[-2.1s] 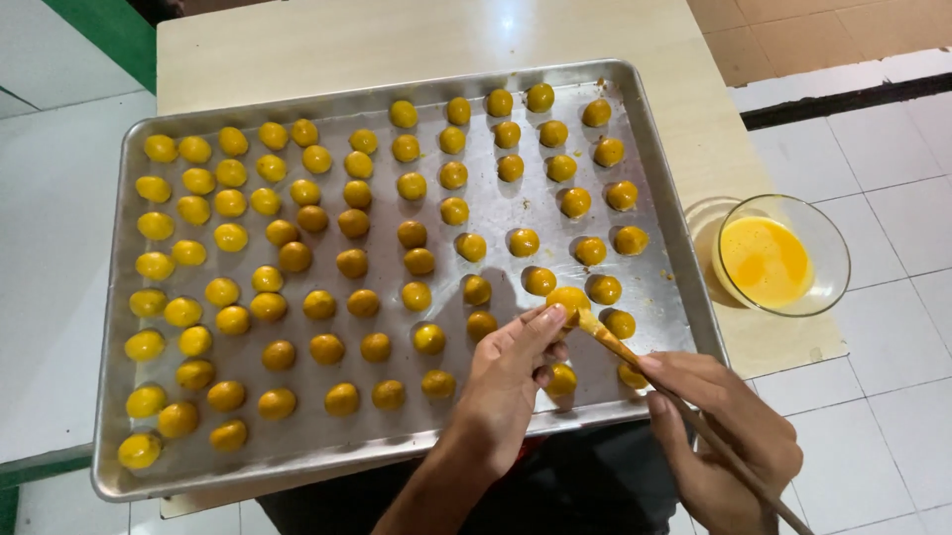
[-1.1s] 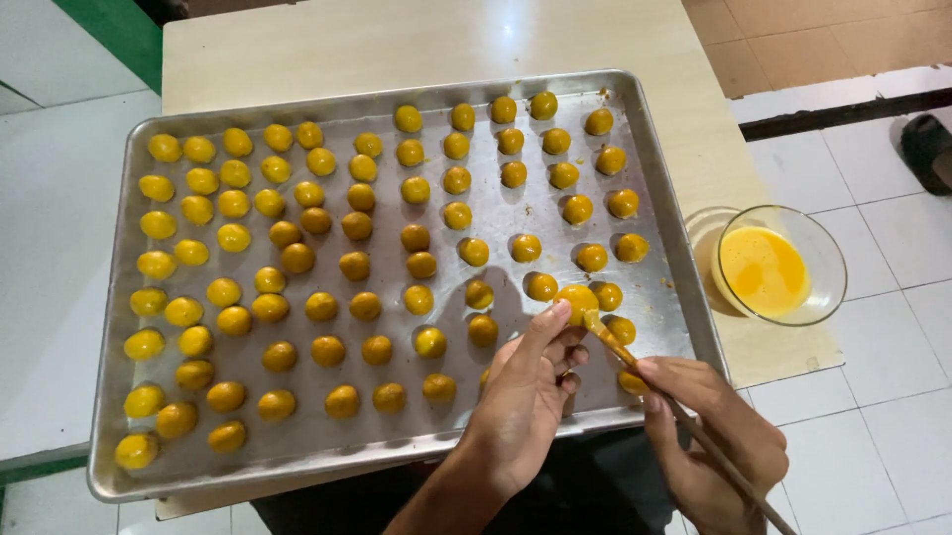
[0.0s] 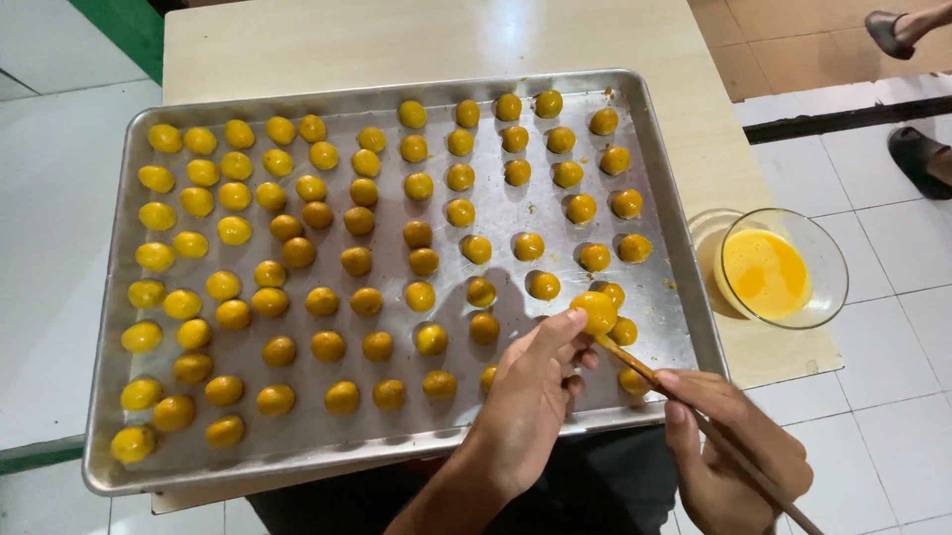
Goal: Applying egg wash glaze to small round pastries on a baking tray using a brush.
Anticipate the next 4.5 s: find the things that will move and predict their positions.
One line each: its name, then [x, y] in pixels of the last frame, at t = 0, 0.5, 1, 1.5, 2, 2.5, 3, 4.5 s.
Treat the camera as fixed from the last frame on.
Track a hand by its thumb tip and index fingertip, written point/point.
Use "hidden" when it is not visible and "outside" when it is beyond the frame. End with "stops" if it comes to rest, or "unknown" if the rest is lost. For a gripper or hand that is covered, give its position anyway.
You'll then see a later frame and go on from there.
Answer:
wooden-handled brush: [708, 431] [742, 427] [717, 435] [728, 427] [757, 444] [909, 378] [946, 335] [718, 433]
left hand: [574, 314]/[588, 314] [603, 336]/[600, 318] [581, 322]/[587, 320] [576, 315]/[587, 316] stops
right hand: [673, 396]/[669, 385] [710, 396]/[702, 369] [681, 410]/[672, 389] [692, 400]/[687, 370] [713, 403]/[697, 384] [829, 318]/[845, 314] [869, 294]/[872, 289] [670, 397]/[675, 385]

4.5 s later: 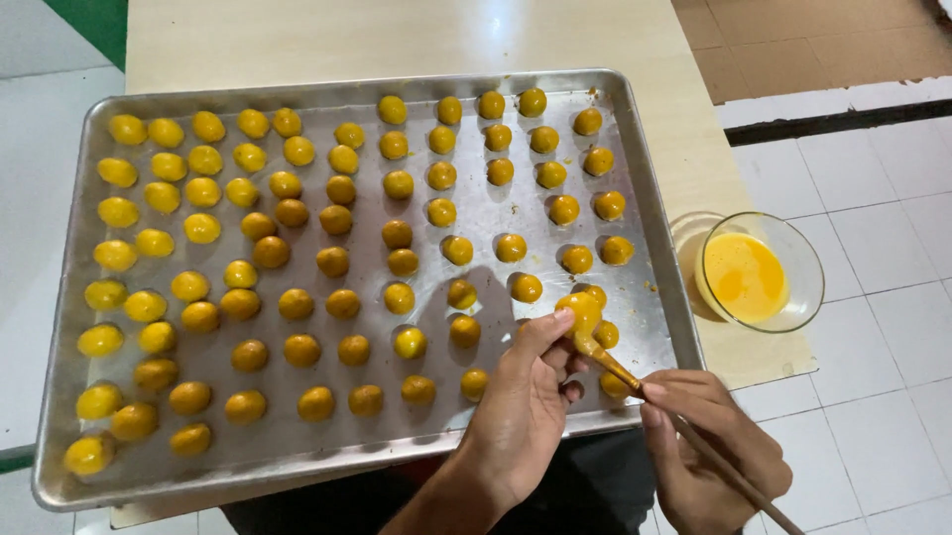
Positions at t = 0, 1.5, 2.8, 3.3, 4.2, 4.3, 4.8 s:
wooden-handled brush: [693, 438] [727, 436] [742, 423] [710, 436] [689, 436] [698, 432] [672, 442]
small round yellow pastry: [579, 312] [582, 321] [566, 310] [562, 311] stops
left hand: [559, 317]/[569, 308] [575, 328]/[577, 324] [567, 324]/[553, 309] [548, 315]/[558, 314] stops
right hand: [646, 402]/[651, 390] [692, 411]/[692, 395] [670, 375]/[663, 369] [654, 392]/[648, 381] [645, 392]/[647, 380] [663, 394]/[669, 375] [636, 412]/[638, 397]

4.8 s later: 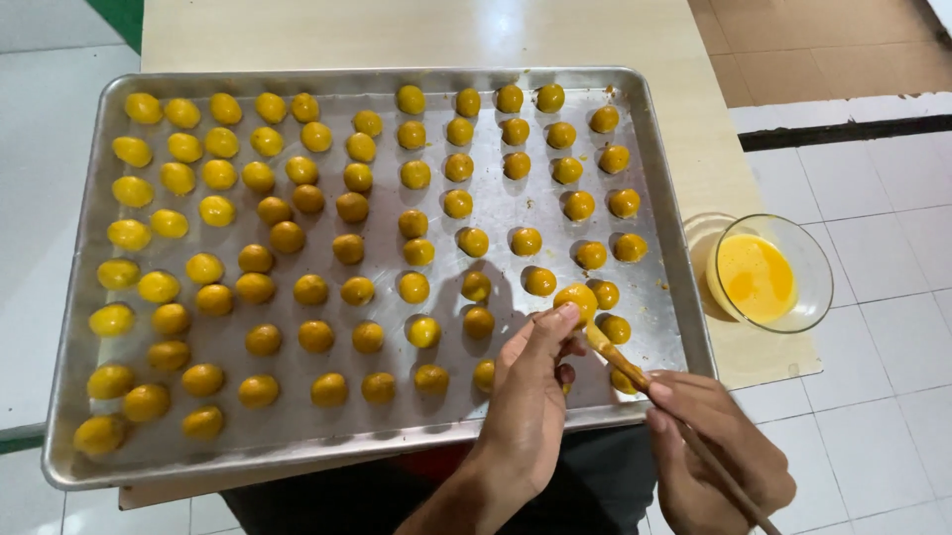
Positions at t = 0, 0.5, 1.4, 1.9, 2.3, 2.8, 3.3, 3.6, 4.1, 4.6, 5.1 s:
wooden-handled brush: [689, 435] [696, 432] [725, 429] [698, 442] [686, 441] [681, 444] [686, 445] [661, 451] [666, 447] [684, 436] [728, 432]
small round yellow pastry: [576, 303] [593, 311] [582, 316] [583, 318] [585, 321] [580, 319] [581, 315] [584, 316] [580, 314] [576, 309] [571, 315]
left hand: [566, 313]/[577, 314] [593, 325]/[590, 302] [583, 325]/[571, 307] [577, 327]/[569, 317] [577, 326]/[576, 322] [573, 320]/[571, 322] [569, 316]/[570, 326] [573, 318]/[571, 329] [573, 317]/[565, 328] [566, 312]/[559, 321] [562, 318]/[559, 320]
right hand: [652, 405]/[655, 390] [662, 403]/[663, 389] [696, 400]/[695, 385] [656, 409]/[652, 395] [656, 417]/[654, 399] [646, 411]/[646, 400] [648, 407]/[651, 399] [623, 419]/[628, 409] [633, 415]/[639, 401] [649, 400]/[650, 385] [703, 393]/[697, 377]

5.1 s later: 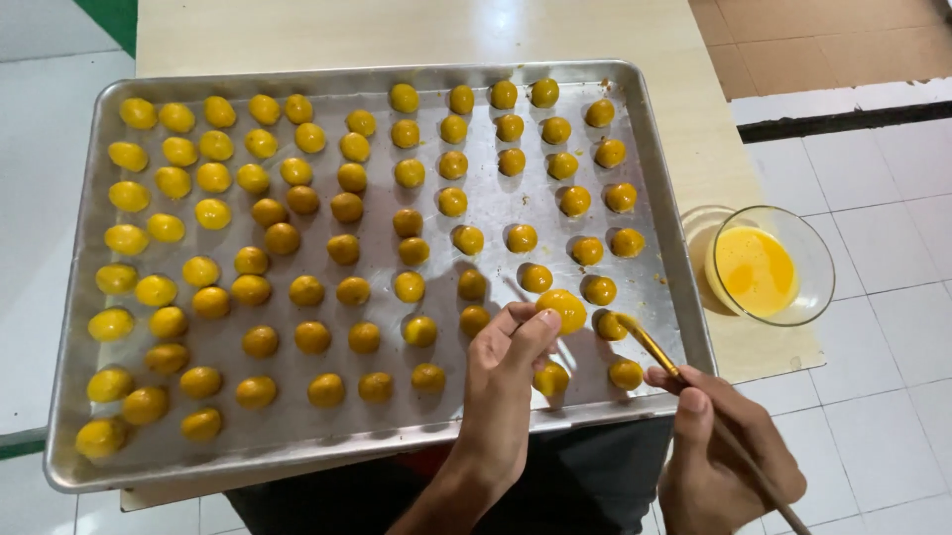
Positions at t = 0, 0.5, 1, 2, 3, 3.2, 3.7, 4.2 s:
wooden-handled brush: [720, 425] [673, 437] [666, 439] [873, 358] [845, 334] [842, 328] [834, 313] [829, 295]
small round yellow pastry: [561, 311] [561, 316] [561, 313] [544, 311] [522, 200] [521, 199] [514, 194] [510, 201]
left hand: [551, 314]/[549, 315] [550, 320]/[550, 317] [551, 317]/[549, 321] [542, 323]/[531, 311] [531, 200]/[512, 191] [529, 197]/[510, 187] [510, 187]/[507, 177] [446, 306]/[455, 295]
right hand: [694, 386]/[688, 371] [642, 407]/[645, 395] [640, 406]/[639, 397] [813, 314]/[816, 307] [806, 301]/[809, 293] [801, 296]/[803, 286] [809, 297]/[809, 287] [827, 300]/[815, 295]

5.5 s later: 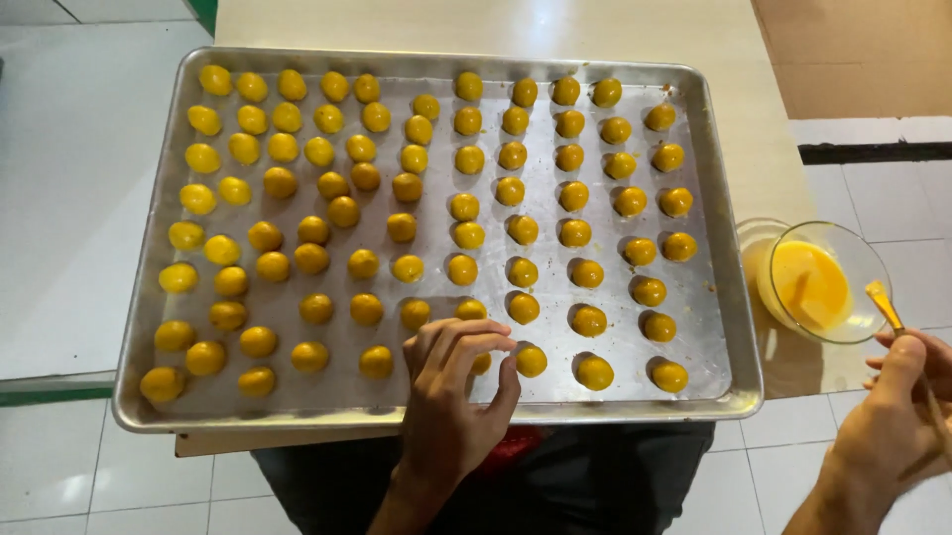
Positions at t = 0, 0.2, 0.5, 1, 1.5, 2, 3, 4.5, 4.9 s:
wooden-handled brush: [928, 395] [921, 386] [917, 369] [868, 417] [660, 443] [644, 438] [662, 441] [650, 432] [665, 431]
left hand: [505, 357]/[511, 349] [504, 361]/[514, 350] [506, 364]/[517, 353] [511, 365]/[512, 351] [519, 380]/[519, 350] [527, 377]/[522, 350] stops
right hand: [908, 343]/[901, 330] [914, 355]/[897, 331] [925, 359]/[904, 323] [850, 372]/[854, 358] [608, 398]/[604, 383] [583, 388]/[580, 373] [590, 388]/[589, 377] [583, 390]/[574, 372] [597, 402]/[580, 375]

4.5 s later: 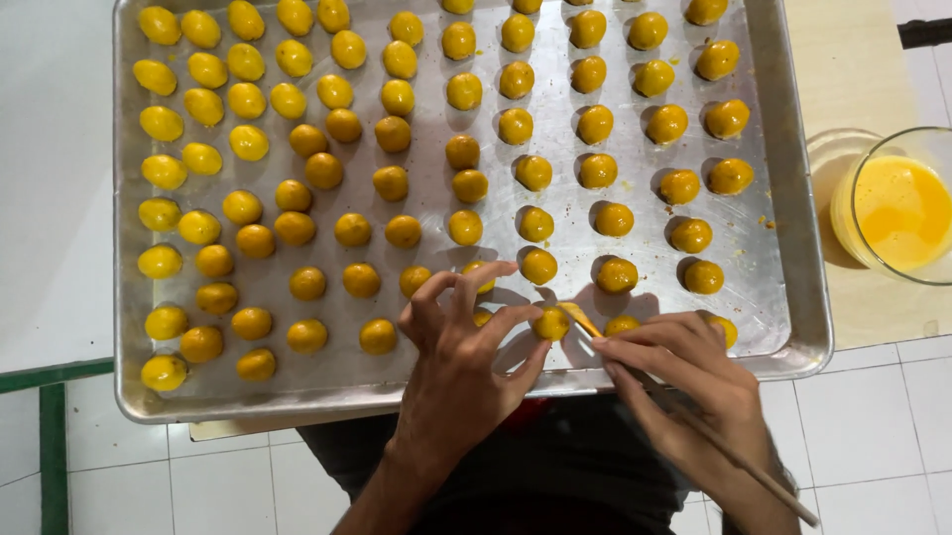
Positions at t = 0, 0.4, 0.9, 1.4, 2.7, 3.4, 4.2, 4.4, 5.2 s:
wooden-handled brush: [689, 416] [707, 413] [724, 414] [721, 430] [714, 428] [698, 304] [714, 272] [714, 288] [737, 309]
left hand: [540, 340]/[536, 321] [540, 341]/[538, 322] [536, 340]/[537, 325] [535, 341]/[536, 325] [500, 346]/[535, 316] [486, 344]/[511, 339] [492, 345]/[518, 340] [500, 337]/[516, 342] [522, 345]/[527, 341]
right hand: [606, 365]/[594, 347] [623, 378]/[602, 348] [631, 377]/[619, 354] [638, 405]/[615, 382] [640, 382]/[632, 366] [620, 309]/[608, 299] [641, 293]/[617, 278] [634, 305]/[614, 290] [652, 313]/[634, 294]

